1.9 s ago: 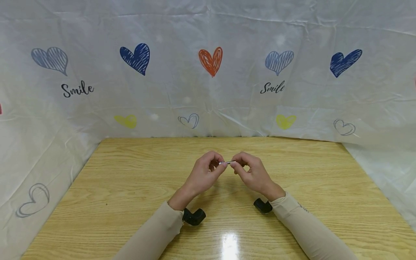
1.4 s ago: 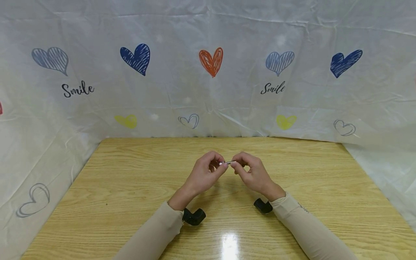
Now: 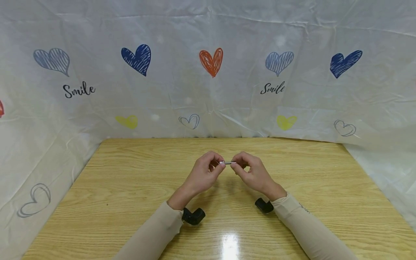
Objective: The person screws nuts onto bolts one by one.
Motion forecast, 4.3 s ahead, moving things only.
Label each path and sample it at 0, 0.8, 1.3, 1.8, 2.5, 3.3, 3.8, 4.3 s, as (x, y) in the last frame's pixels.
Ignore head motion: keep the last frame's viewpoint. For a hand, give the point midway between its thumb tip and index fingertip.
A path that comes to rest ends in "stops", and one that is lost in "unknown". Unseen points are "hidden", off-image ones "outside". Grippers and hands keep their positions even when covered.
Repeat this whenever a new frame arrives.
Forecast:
silver metal bolt: (228, 162) (228, 163) (228, 164) (226, 164) (222, 162) (215, 163) (213, 166) (213, 169)
small silver nut: (222, 162) (221, 163) (222, 163) (219, 163) (216, 162) (209, 163) (209, 166) (208, 169)
left hand: (212, 163) (212, 164) (211, 164) (209, 165) (205, 163) (199, 164) (197, 166) (196, 169)
right hand: (219, 163) (218, 164) (218, 165) (215, 165) (211, 163) (205, 164) (204, 166) (204, 168)

